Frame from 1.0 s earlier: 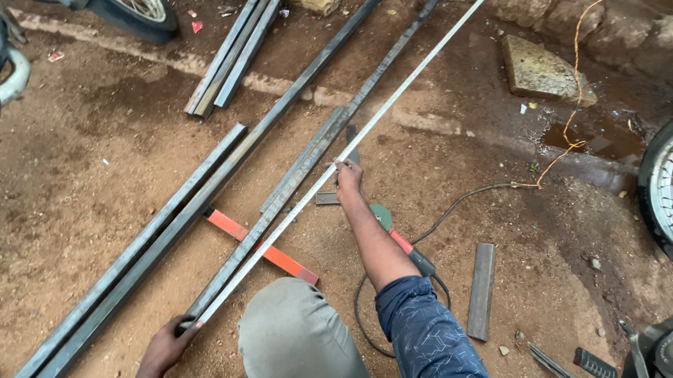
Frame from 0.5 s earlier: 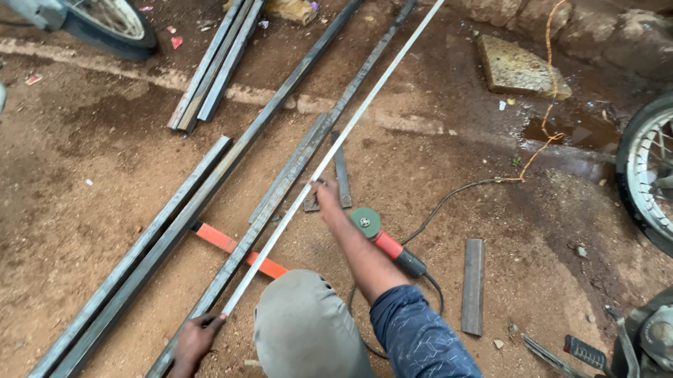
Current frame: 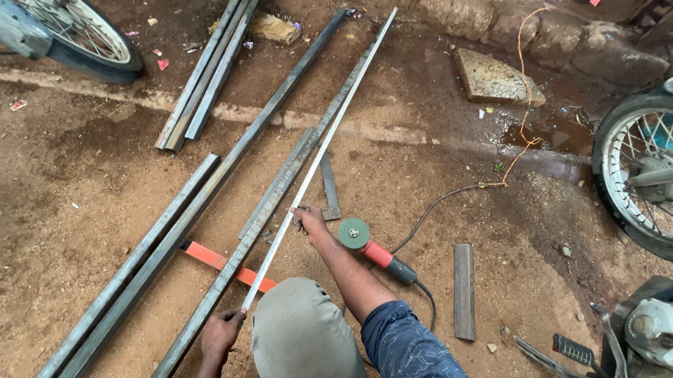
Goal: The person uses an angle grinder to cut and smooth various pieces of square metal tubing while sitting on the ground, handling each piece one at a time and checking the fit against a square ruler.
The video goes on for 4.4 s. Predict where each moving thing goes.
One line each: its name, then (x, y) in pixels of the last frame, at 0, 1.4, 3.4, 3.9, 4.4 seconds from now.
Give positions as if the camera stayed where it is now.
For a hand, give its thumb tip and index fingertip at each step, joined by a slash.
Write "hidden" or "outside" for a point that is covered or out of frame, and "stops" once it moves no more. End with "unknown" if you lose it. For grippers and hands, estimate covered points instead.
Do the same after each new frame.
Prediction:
long silver square metal tube: (319, 159) (308, 160) hidden hidden (279, 206)
left hand: (245, 311)/(238, 312) (233, 298)/(221, 294) unknown
right hand: (293, 212)/(293, 208) (293, 252)/(299, 235) unknown

